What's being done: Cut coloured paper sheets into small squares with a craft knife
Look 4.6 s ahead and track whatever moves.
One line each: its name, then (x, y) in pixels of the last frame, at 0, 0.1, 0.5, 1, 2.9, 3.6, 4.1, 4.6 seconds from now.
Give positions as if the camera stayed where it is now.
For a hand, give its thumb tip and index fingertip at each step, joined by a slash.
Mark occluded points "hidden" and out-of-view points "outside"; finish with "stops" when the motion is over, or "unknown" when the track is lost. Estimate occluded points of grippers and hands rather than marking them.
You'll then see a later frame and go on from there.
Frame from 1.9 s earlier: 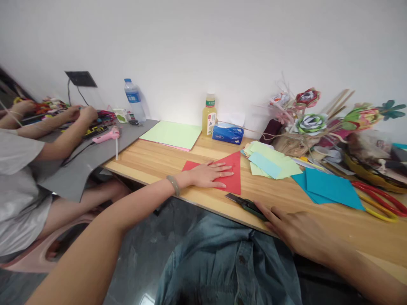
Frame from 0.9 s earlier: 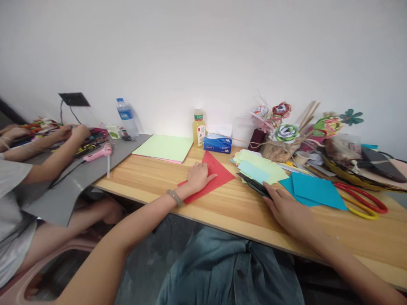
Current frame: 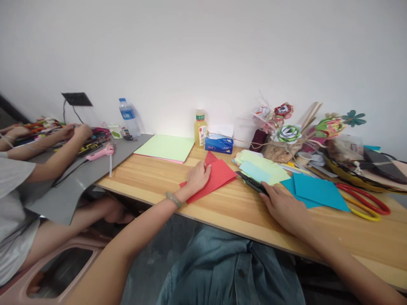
black craft knife: (262, 188) (262, 188) (260, 185) (265, 192) (256, 199) (253, 201) (251, 202) (249, 202)
left hand: (209, 165)/(206, 169) (209, 165)/(206, 169) (214, 167)/(209, 169) (215, 169)/(212, 170) (219, 191)/(228, 184) stops
right hand: (263, 192)/(263, 184) (263, 192)/(263, 184) (261, 189)/(261, 181) (269, 196)/(264, 184) (261, 203)/(248, 189) unknown

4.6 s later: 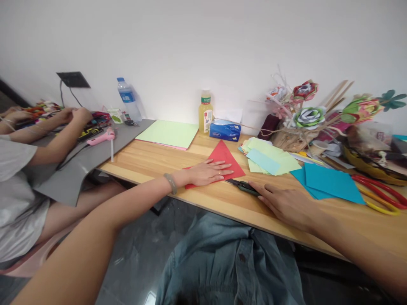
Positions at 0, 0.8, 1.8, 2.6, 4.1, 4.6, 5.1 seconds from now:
red paper strip: hidden hidden hidden hidden hidden (220, 175) (302, 223)
black craft knife: (256, 191) (249, 193) (240, 193) (228, 195) (228, 215) (295, 195) (311, 203)
right hand: (261, 197)/(249, 183) (253, 195)/(242, 182) (242, 197)/(232, 185) (229, 199)/(222, 186) (244, 226)/(230, 206) (297, 204)/(296, 189) (270, 202)/(256, 181)

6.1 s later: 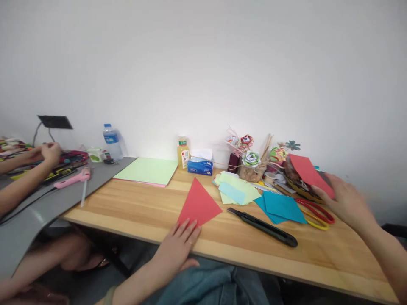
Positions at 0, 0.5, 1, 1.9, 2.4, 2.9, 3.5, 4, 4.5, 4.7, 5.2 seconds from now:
red paper sheet: (198, 206) (191, 223) (190, 216) (192, 216) (192, 210) (178, 205) (170, 204) (180, 210) (186, 209) (197, 212) (208, 230)
black craft knife: (264, 227) (264, 227) (264, 227) (264, 227) (264, 227) (264, 227) (264, 227) (257, 222) (298, 206) (308, 219) (308, 219)
stack of light green paper squares: (237, 189) (237, 189) (237, 189) (237, 189) (237, 189) (237, 189) (232, 180) (239, 184) stops
small light blue paper piece: (231, 192) (231, 192) (231, 192) (231, 192) (231, 192) (231, 192) (241, 179) (237, 196) stops
left hand: (196, 262)/(200, 228) (172, 256)/(179, 234) (176, 237)/(183, 241) (186, 216)/(183, 208) (181, 210)/(173, 212) (155, 204)/(150, 203) (160, 208)/(162, 202) (168, 212)/(178, 203) (173, 214)/(182, 208) (182, 217)/(188, 215) (186, 268)/(189, 249)
right hand: (312, 182)/(320, 173) (207, 259)/(201, 229) (210, 226)/(203, 219) (206, 212)/(207, 189) (206, 216)/(202, 198) (226, 215)/(214, 205) (240, 184)/(244, 173) (255, 224)/(255, 214) (300, 209)/(303, 202) (258, 218)/(250, 203) (237, 242)/(224, 234)

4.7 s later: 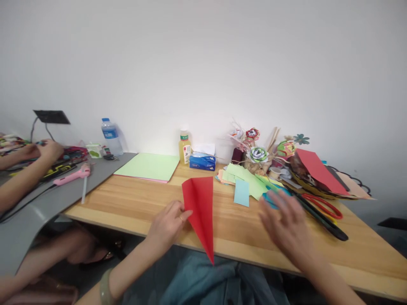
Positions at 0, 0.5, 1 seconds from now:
red paper sheet: (201, 210) (213, 229) (217, 246)
left hand: (186, 215)/(191, 212) (191, 268)/(193, 247) (206, 228)/(209, 205)
right hand: (265, 215)/(257, 200) (242, 240)/(229, 232) (249, 272)/(229, 244)

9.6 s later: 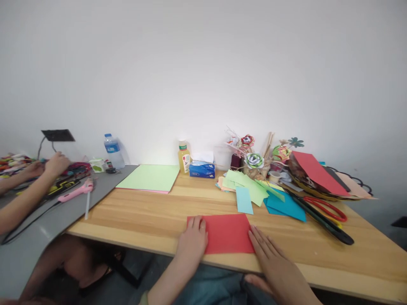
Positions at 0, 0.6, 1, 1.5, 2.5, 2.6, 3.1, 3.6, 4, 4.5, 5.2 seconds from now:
red paper sheet: (221, 234) (219, 232) (219, 235) (222, 233) (217, 234) (219, 234) (218, 235) (224, 238) (223, 246) (219, 248) (228, 254)
left hand: (198, 230)/(203, 222) (251, 296)/(232, 248) (191, 273)/(192, 249) (181, 268)/(192, 249) (231, 239)/(231, 219) (228, 236)/(225, 216) (201, 237)/(198, 217) (194, 233)/(196, 215) (220, 271)/(228, 259) (192, 261)/(189, 231) (209, 256)/(215, 245)
right hand: (244, 270)/(246, 232) (262, 265)/(248, 235) (259, 263)/(249, 234) (202, 281)/(207, 248) (233, 254)/(235, 224) (222, 240)/(224, 216) (233, 251)/(234, 225) (251, 277)/(257, 249) (260, 276)/(245, 255) (257, 273)/(242, 252) (248, 274)/(236, 254)

